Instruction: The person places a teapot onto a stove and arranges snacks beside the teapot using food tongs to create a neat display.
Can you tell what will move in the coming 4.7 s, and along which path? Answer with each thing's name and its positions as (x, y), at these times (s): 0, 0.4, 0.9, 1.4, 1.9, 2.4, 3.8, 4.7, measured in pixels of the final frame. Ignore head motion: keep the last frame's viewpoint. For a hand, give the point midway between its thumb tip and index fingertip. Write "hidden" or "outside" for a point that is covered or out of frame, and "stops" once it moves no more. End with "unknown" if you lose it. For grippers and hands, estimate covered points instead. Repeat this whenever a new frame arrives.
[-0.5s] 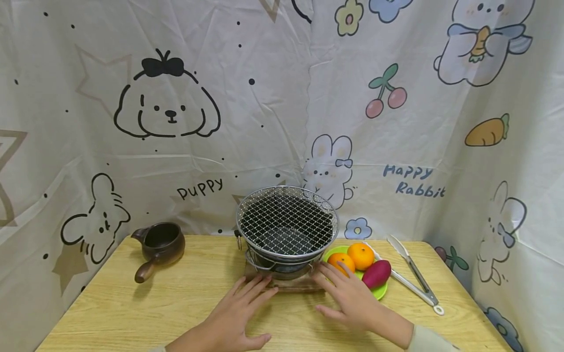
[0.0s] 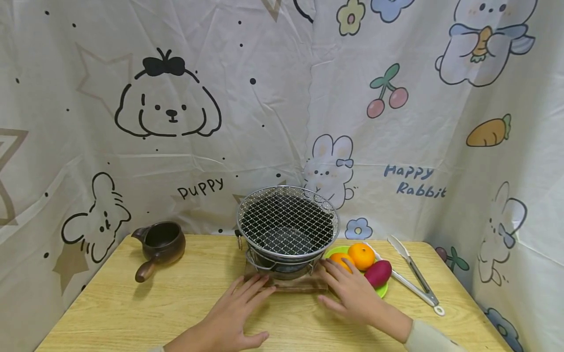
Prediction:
left hand: (272, 304) (269, 303) (258, 293) (243, 273) (221, 254) (199, 245) (163, 257) (159, 261)

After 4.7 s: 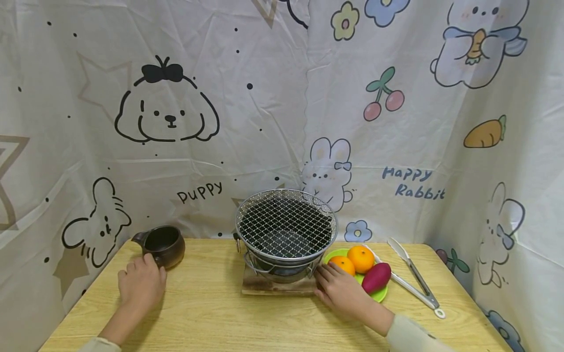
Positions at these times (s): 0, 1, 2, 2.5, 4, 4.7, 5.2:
brown clay teapot with side handle: (164, 247) (164, 247) (163, 246) (161, 246) (179, 235) (182, 217) (186, 206)
left hand: (158, 265) (153, 266) (142, 262) (138, 264) (153, 249) (154, 234) (157, 223)

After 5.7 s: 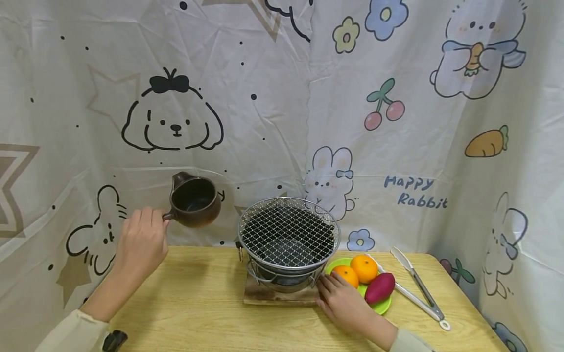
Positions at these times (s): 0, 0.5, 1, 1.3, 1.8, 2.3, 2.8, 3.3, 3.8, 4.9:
brown clay teapot with side handle: (195, 201) (201, 196) (211, 190) (217, 187) (225, 185) (235, 184) (244, 184) (252, 189) (255, 191) (268, 190)
left hand: (164, 218) (170, 213) (180, 203) (186, 199) (195, 196) (203, 193) (213, 191) (221, 192) (225, 193) (239, 192)

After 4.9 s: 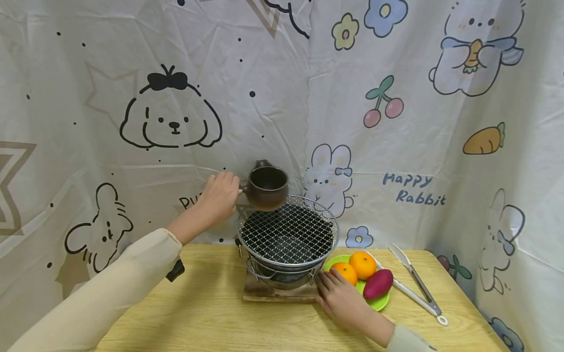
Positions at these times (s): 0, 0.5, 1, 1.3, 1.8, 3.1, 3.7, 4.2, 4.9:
brown clay teapot with side handle: (267, 188) (274, 190) (279, 191) (280, 192) (282, 193) (284, 198) stops
left hand: (238, 190) (245, 190) (251, 191) (251, 193) (252, 195) (254, 198) stops

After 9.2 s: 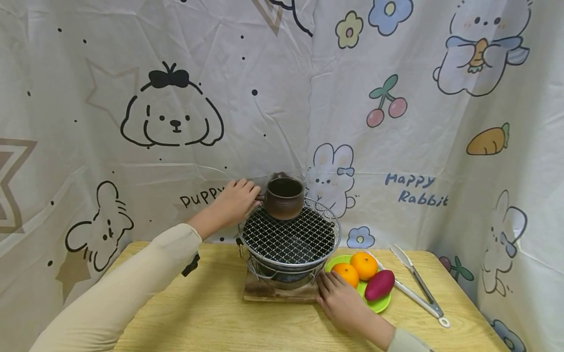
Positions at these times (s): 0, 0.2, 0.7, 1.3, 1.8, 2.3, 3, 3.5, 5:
left hand: (258, 199) (260, 197) (263, 195) (263, 193) (255, 193) (247, 199) (241, 216) (239, 230) (246, 271)

